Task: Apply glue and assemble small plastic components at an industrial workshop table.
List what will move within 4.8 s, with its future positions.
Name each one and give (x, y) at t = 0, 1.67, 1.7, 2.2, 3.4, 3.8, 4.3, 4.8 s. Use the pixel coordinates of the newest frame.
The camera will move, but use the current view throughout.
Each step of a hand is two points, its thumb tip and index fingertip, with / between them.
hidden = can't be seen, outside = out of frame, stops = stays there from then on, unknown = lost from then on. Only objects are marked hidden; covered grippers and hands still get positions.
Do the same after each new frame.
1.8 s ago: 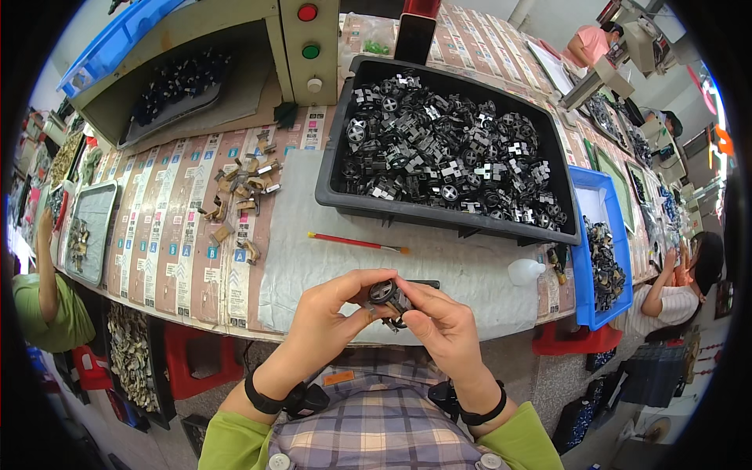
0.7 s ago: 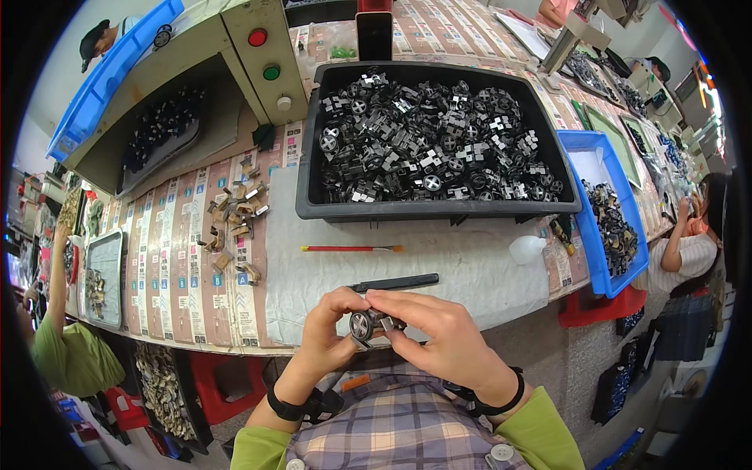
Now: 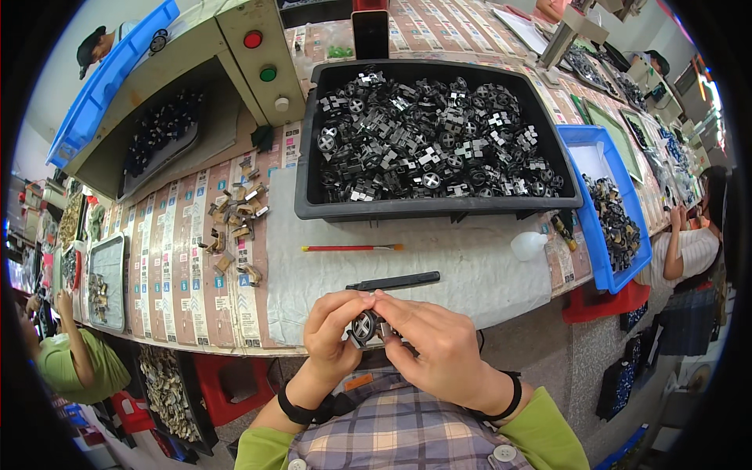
black and tan wheeled assembly: (370, 328) (383, 304) (384, 304) (377, 314) hidden hidden hidden hidden
white glue bottle: (528, 246) (528, 246) (528, 246) (528, 246) (528, 246) (526, 243) (419, 313) (438, 295)
tan curved plastic part: (249, 274) (249, 274) (249, 274) (249, 274) hidden (260, 270) (377, 311) (357, 310)
left hand: (358, 319)/(368, 298) (375, 324)/(376, 285) (376, 324)/(377, 284) (364, 318)/(376, 291) (264, 281)/(250, 264) (273, 284)/(259, 255) (389, 341)/(351, 258) (349, 333)/(360, 272)
right hand: (393, 334)/(382, 300) (390, 315)/(385, 289) (391, 315)/(387, 287) (391, 319)/(383, 291) (625, 225)/(627, 216) (527, 251)/(547, 235) (415, 334)/(410, 300) (444, 320)/(447, 277)

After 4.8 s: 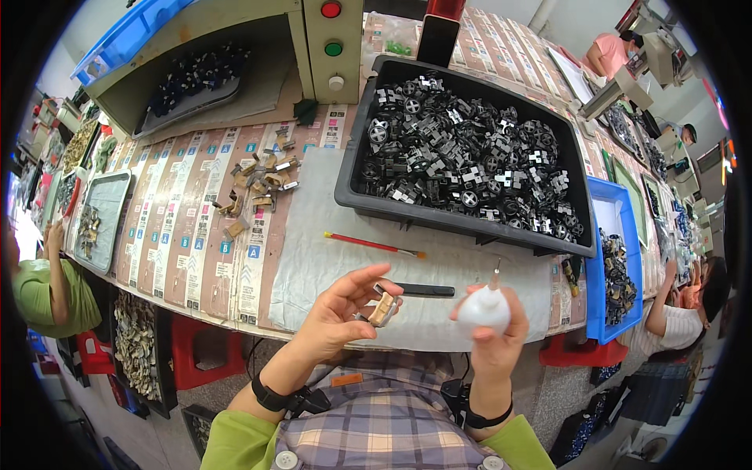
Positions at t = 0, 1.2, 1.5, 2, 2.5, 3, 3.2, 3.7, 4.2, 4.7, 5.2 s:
white glue bottle: (484, 310) (473, 337) (478, 333) (544, 274) (539, 277) stops
tan curved plastic part: (383, 309) (390, 311) (391, 309) (368, 287) (364, 281) (338, 279) (362, 282) (391, 310) (398, 324) (402, 316) (402, 315)
black wheeled plastic chassis: hidden hidden hidden hidden hidden (430, 156) (415, 236) (423, 285) (426, 305) (412, 307) (408, 307)
left hand: (372, 332)/(387, 272) (396, 343)/(385, 286) (397, 341)/(385, 287) (375, 317)/(357, 256) (370, 310)/(355, 257) (357, 309)/(341, 255) (376, 314)/(366, 255) (391, 344)/(395, 283) (395, 360)/(403, 297) (406, 339)/(404, 286) (406, 345)/(406, 276)
right hand: (471, 335)/(475, 294) (452, 349)/(483, 323) (465, 344)/(493, 320) (535, 279)/(548, 265) (504, 221)/(513, 204) (433, 177)/(442, 171) (423, 268)/(432, 259) (450, 298)/(448, 273) (451, 311)/(413, 284) (416, 328)/(419, 284) (415, 320)/(411, 288)

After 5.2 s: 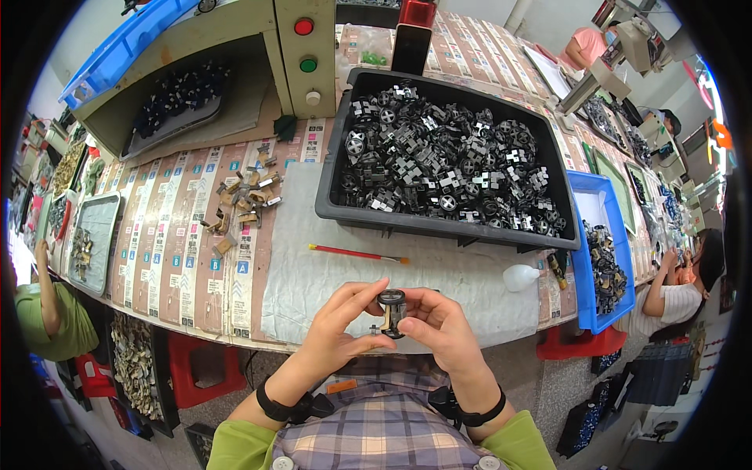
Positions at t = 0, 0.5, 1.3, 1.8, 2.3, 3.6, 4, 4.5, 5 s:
black wheeled plastic chassis: (394, 311) (390, 303) (386, 312) (389, 314) (388, 315) (374, 332) (383, 323) (396, 313) (389, 311)
left hand: (394, 349)/(388, 282) (378, 314)/(386, 275) (381, 328)/(377, 272) (384, 330)/(368, 266) (382, 329)/(365, 263) (381, 338)/(387, 316) (383, 333)/(388, 310) (386, 324)/(387, 305) (382, 325)/(384, 306)
right hand: (401, 324)/(395, 293) (392, 323)/(397, 287) (392, 341)/(398, 288) (392, 341)/(406, 289) (395, 341)/(405, 291) (395, 342)/(392, 313) (399, 338)/(396, 310) (401, 325)/(385, 309) (394, 324)/(382, 311)

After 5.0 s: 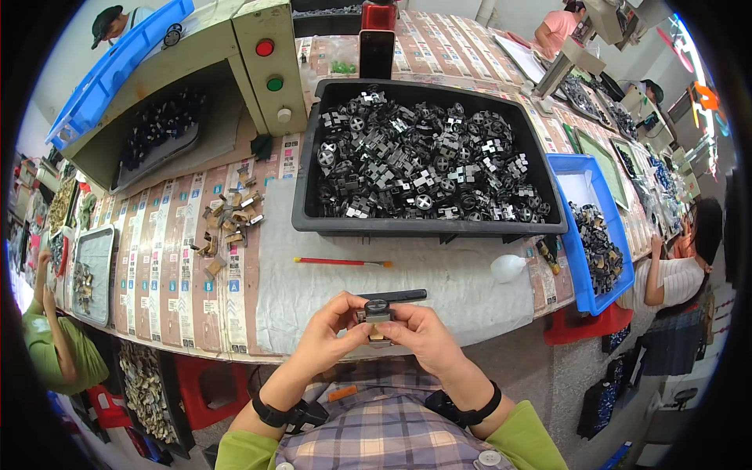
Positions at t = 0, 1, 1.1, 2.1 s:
black wheeled plastic chassis: (376, 315) (511, 275) (562, 245) hidden
left hand: (371, 329)/(372, 310) (358, 336)/(354, 298) (344, 330)/(341, 294) (260, 296)/(265, 289)
right hand: (382, 328)/(370, 316) (492, 304)/(483, 278) (548, 272)/(542, 251) (380, 263)/(377, 259)

